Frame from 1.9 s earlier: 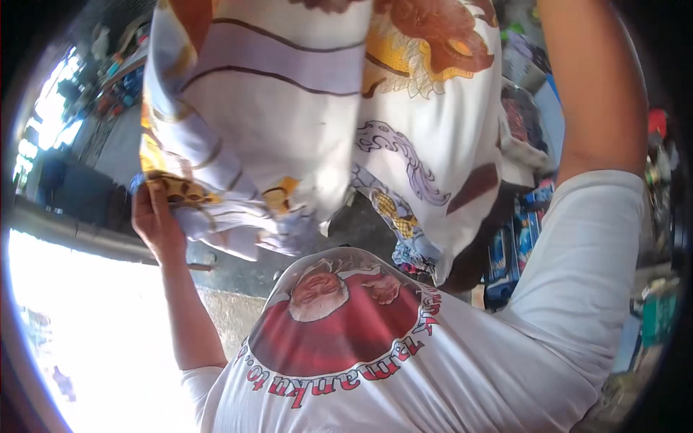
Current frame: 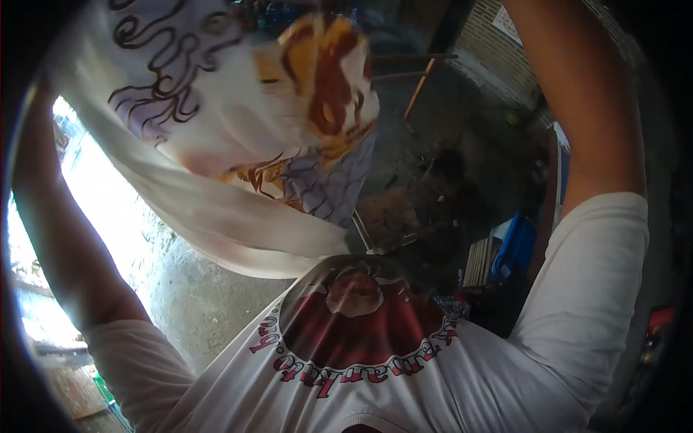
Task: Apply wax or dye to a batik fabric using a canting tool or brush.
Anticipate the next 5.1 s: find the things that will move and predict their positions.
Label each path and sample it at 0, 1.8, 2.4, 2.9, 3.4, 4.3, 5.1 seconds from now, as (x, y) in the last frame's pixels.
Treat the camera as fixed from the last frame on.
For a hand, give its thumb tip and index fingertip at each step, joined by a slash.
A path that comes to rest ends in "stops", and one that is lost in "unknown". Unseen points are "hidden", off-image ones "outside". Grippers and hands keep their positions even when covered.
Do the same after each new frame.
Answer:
patterned batik fabric: (233, 130) (302, 106) (329, 111) (335, 113) (306, 112) (216, 158) (201, 162)
right hand: outside (472, 31)/(468, 35) outside outside outside outside outside

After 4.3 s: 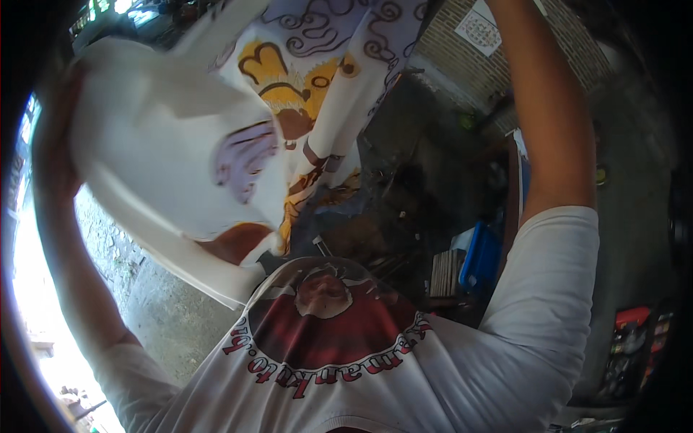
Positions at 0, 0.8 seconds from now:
left hand: (77, 86)/(87, 65) outside

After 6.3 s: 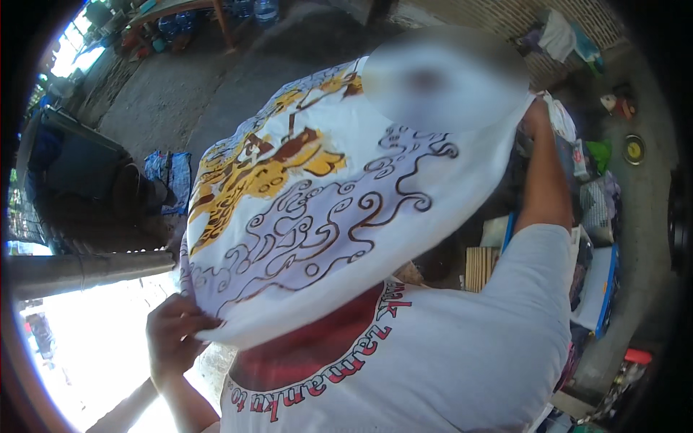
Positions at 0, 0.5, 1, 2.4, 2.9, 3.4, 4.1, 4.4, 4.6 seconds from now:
patterned batik fabric: (336, 189) (331, 184) (313, 155) stops
dark-handled wax brush: hidden hidden hidden hidden hidden hidden (378, 229) (380, 221) (382, 215)
left hand: (207, 336)/(207, 321) (290, 304)/(292, 295) (277, 320)/(278, 314) (326, 302)/(318, 290) (315, 300)/(309, 290) (297, 308)/(288, 307) (304, 346)/(299, 352) (308, 343)/(303, 350) (308, 336)/(300, 343)
right hand: (517, 96)/(515, 92) (495, 170)/(492, 165) (394, 250)/(398, 258) (380, 205)/(377, 197) (382, 182)/(383, 184) (389, 181)/(385, 184) (379, 239)/(377, 231) (382, 234)/(379, 228) (380, 223)/(378, 221)

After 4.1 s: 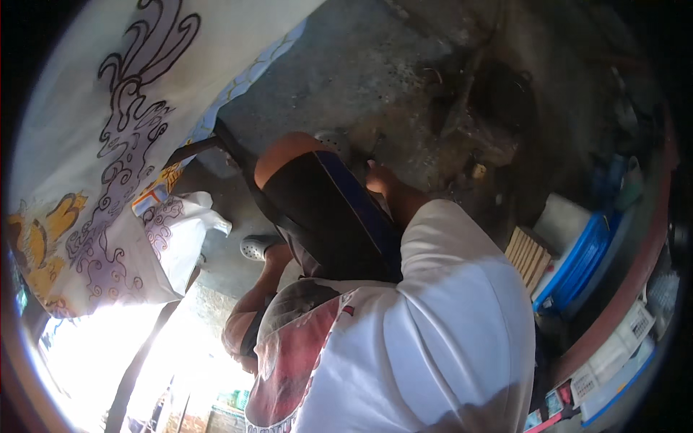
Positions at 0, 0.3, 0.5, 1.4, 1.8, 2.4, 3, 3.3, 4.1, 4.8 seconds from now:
patterned batik fabric: (103, 119) (103, 119) (103, 119) (103, 119) (101, 118) (77, 258) (113, 161) (128, 165) (174, 108) (129, 189)
dark-handled wax brush: (371, 162) (376, 152) (379, 142) (441, 132) (496, 127) (515, 122) (531, 117) (536, 116) (513, 109) hidden
left hand: (230, 344)/(231, 342) (234, 342)/(235, 341) (228, 341)/(225, 341) (143, 194)/(147, 176) (141, 184)/(145, 163) (188, 272)/(182, 230) (234, 242)/(225, 227) (192, 262)/(193, 248) (186, 272)/(190, 254) (226, 257)/(228, 244)
right hand: (369, 182)/(370, 165) (376, 174)/(375, 161) (373, 156)/(372, 150) (509, 141)/(510, 140) (497, 132)/(496, 121) (463, 71)/(464, 65) (527, 100)/(530, 95) (532, 111)/(531, 106) (516, 110)/(512, 109) (560, 113)/(558, 95)

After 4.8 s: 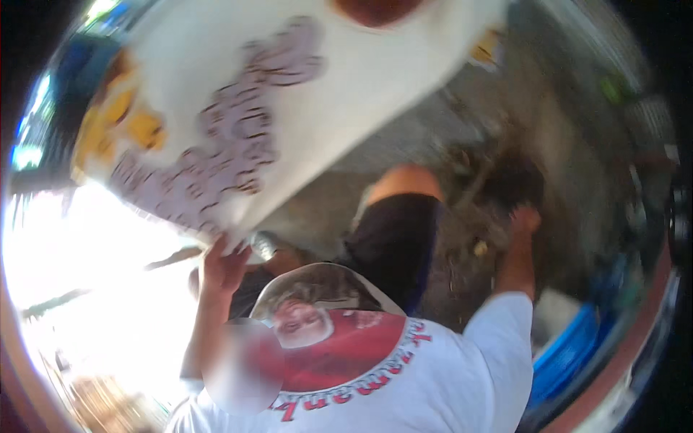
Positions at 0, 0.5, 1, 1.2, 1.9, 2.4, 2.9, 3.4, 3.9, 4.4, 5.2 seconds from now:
patterned batik fabric: (233, 108) (247, 91) (252, 87) (253, 89) (261, 83) (255, 82) (271, 89) (224, 98) (211, 102) (202, 110) (206, 107)
dark-handled wax brush: hidden hidden hidden (444, 215) (476, 208) (483, 209) (493, 199) (511, 179) (545, 137) (212, 25) (155, 95)
left hand: (222, 238)/(226, 230) (198, 242)/(209, 234) (191, 232)/(194, 222) (188, 240)/(178, 225) (186, 240)/(173, 224) (170, 225)/(172, 219) (212, 230)/(211, 213) (220, 245)/(230, 216) (216, 257)/(237, 225) (213, 274)/(236, 234) (220, 276)/(239, 240)
right hand: (519, 216)/(520, 202) (467, 213)/(475, 211) (438, 218)/(437, 217) (448, 215)/(447, 213) (477, 208)/(475, 206) (481, 209)/(480, 209) (458, 218)/(454, 216) (510, 196)/(503, 193) (573, 137)/(558, 119) outside (161, 85)/(154, 82)

